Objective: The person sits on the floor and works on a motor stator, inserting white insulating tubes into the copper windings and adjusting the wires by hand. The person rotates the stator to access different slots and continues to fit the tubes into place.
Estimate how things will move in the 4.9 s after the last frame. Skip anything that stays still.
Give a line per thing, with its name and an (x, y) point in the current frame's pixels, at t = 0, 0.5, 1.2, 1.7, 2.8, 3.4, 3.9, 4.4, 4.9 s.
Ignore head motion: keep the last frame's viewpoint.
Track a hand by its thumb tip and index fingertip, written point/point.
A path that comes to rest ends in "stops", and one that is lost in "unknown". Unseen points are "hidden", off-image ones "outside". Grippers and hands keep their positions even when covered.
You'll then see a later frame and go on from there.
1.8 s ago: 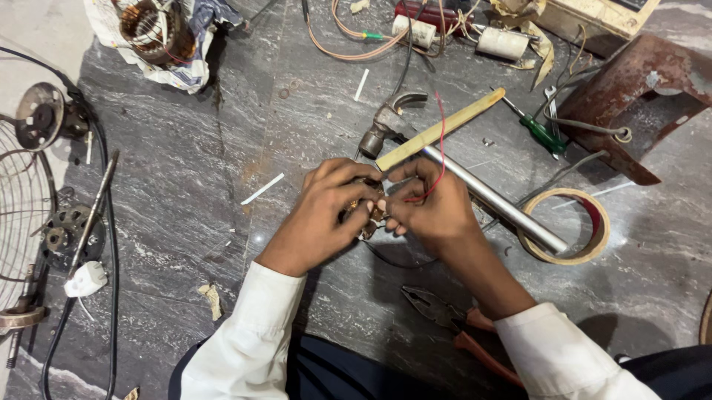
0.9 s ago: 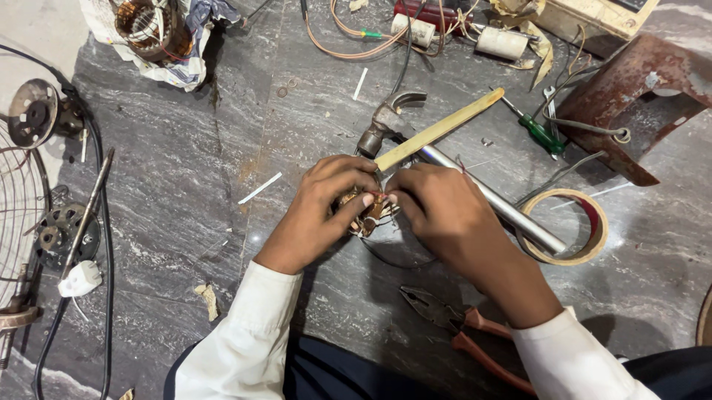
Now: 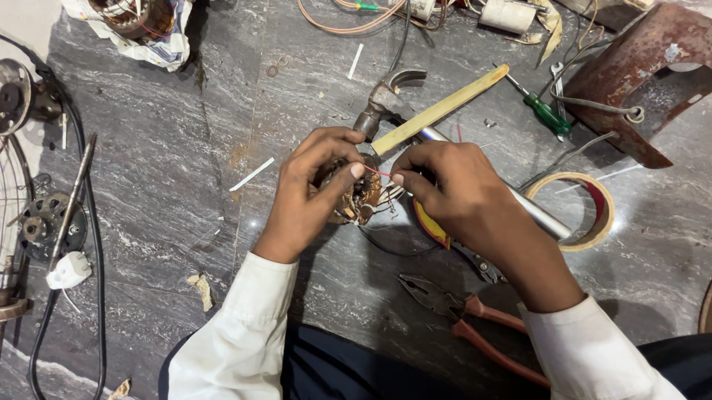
thin red wire: (380, 173) (387, 174) (462, 122) (475, 135) (462, 145) (456, 141) (449, 142) (442, 141) (437, 145)
left hand: (360, 168)/(359, 166) (339, 161)/(342, 151) (344, 169)/(343, 165) (278, 151)/(275, 145) (310, 199)/(318, 172) (308, 201)/(320, 168) (317, 202)/(329, 179) (316, 206)/(333, 183) (318, 209)/(337, 186)
right hand: (397, 178)/(399, 174) (403, 178)/(403, 172) (388, 187)/(385, 167) (401, 191)/(408, 183) (396, 191)/(384, 190) (390, 191)/(382, 193) (393, 195)/(386, 189) (384, 192)/(387, 191) (377, 193)/(380, 188)

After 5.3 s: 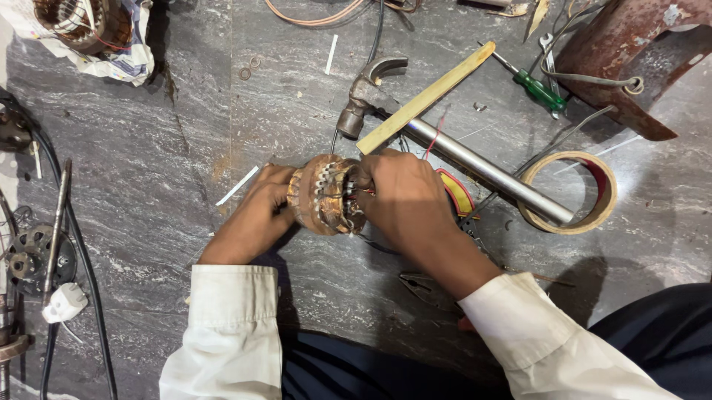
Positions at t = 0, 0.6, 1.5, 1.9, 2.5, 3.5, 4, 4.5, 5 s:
thin red wire: (431, 144) (449, 148) (431, 143) (411, 134) (426, 141) (407, 150) (403, 162) stops
left hand: (298, 215)/(310, 194) (299, 219)/(313, 203) (291, 220)/(302, 207) (295, 217)/(302, 207) (292, 215)/(307, 204) (299, 213)/(306, 201) (290, 216)/(286, 225) (296, 221)/(287, 227) (309, 251)/(324, 216)
right hand: (363, 193)/(369, 187) (366, 196)/(356, 195) (381, 190)/(351, 182) (365, 194)/(365, 175) (373, 198)/(372, 198) (386, 211)/(375, 208) (380, 220)/(368, 212) (381, 222)/(378, 218) (459, 140)/(450, 124)

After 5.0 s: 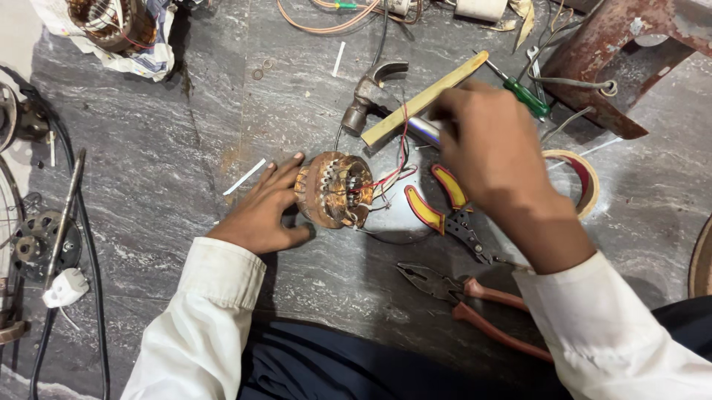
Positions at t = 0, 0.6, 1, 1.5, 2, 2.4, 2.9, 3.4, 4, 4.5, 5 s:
short white insulating tube: hidden hidden hidden (388, 182) (397, 179) (381, 194) (362, 177) (356, 186) (360, 194) (364, 187) (364, 172)
left hand: (309, 237)/(325, 205) (335, 240)/(332, 194) (339, 228)/(335, 198) (338, 229)/(334, 192) (336, 230)/(334, 195) (336, 232)/(334, 191) (336, 230)/(333, 192) (337, 230)/(334, 187) (339, 228)/(334, 191) (339, 229)/(337, 187) (338, 223)/(302, 157)
right hand: (448, 128)/(439, 115) (441, 175)/(433, 172) (400, 189)/(406, 185) (385, 185)/(399, 181) (398, 185)/(409, 166) (394, 197)/(389, 188) (377, 179)/(368, 173) (364, 181)/(358, 175) (363, 197)/(362, 201) (381, 185)/(373, 181) (380, 166)/(364, 162)

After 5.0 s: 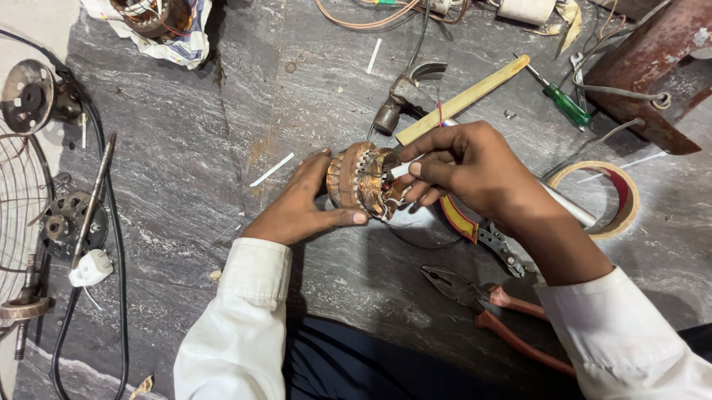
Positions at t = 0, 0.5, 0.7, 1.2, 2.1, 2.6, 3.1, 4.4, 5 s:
copper-wound motor stator: (363, 179) (375, 180) stops
short white insulating tube: (400, 170) (395, 171) (397, 169) (391, 170) (388, 183) (386, 179) (383, 170) hidden hidden
left hand: (367, 221)/(331, 150) (382, 181)/(384, 169) (383, 176)/(386, 165) (372, 176)/(375, 167) (377, 174)/(370, 176) (375, 171)/(368, 176) (381, 175)/(374, 168) (369, 156)/(360, 125) (361, 150)/(371, 140)
right hand: (419, 165)/(402, 159) (408, 166)/(396, 159) (408, 167)/(395, 158) (403, 177)/(384, 160) (398, 178)/(386, 172) (398, 187)/(387, 178) (397, 168)/(384, 163) (400, 185)/(393, 176) (397, 188)/(397, 188)

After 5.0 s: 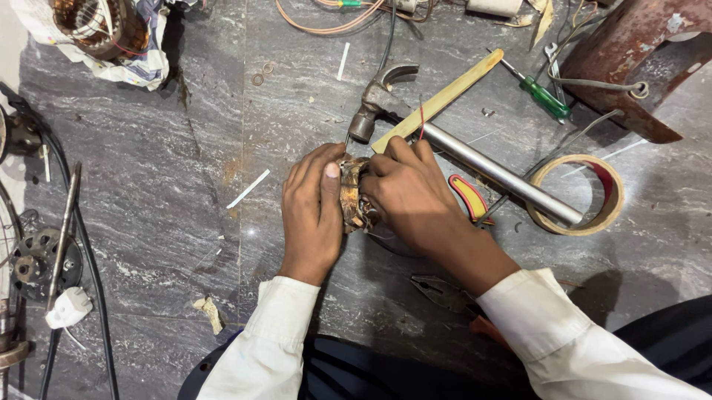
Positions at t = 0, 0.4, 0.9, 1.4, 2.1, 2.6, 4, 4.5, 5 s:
left hand: (331, 162)/(342, 148) (333, 161)/(343, 147) (331, 160)/(345, 148) (329, 157)/(343, 148) (322, 159)/(341, 149) (322, 162)/(342, 150) (317, 165)/(340, 154) stops
right hand: (374, 195)/(375, 195) (376, 198)/(375, 195) (376, 203)/(375, 199) (377, 200)/(370, 200) (375, 199)/(368, 194) (378, 198)/(376, 197) (377, 205)/(360, 199) (376, 200)/(365, 193) (374, 206)/(360, 189)

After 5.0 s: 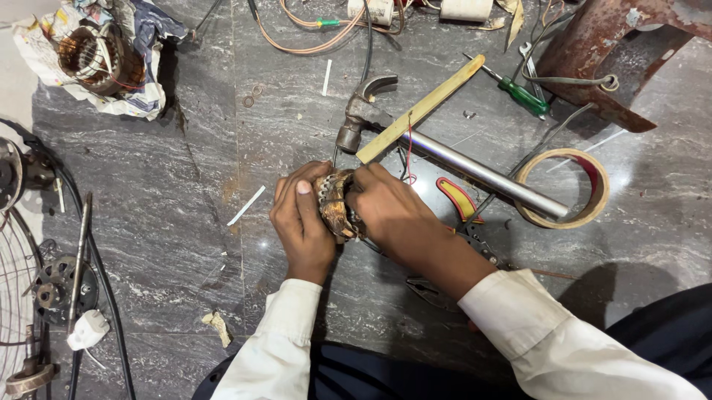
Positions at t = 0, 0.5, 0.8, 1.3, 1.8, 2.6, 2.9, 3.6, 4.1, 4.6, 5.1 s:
left hand: (301, 180)/(325, 168) (300, 182)/(323, 168) (300, 179)/(323, 167) (299, 180)/(324, 167) (298, 182)/(324, 170) (298, 182)/(324, 171) (297, 180)/(323, 170) (296, 178)/(312, 196) (293, 184)/(313, 189) (293, 188)/(320, 185) (290, 188)/(319, 183)
right hand: (363, 213)/(349, 197) (360, 211)/(354, 206) (357, 214)/(353, 208) (361, 215)/(354, 211) (360, 204)/(355, 200) (364, 218)/(370, 215) (371, 212)/(355, 204) stops

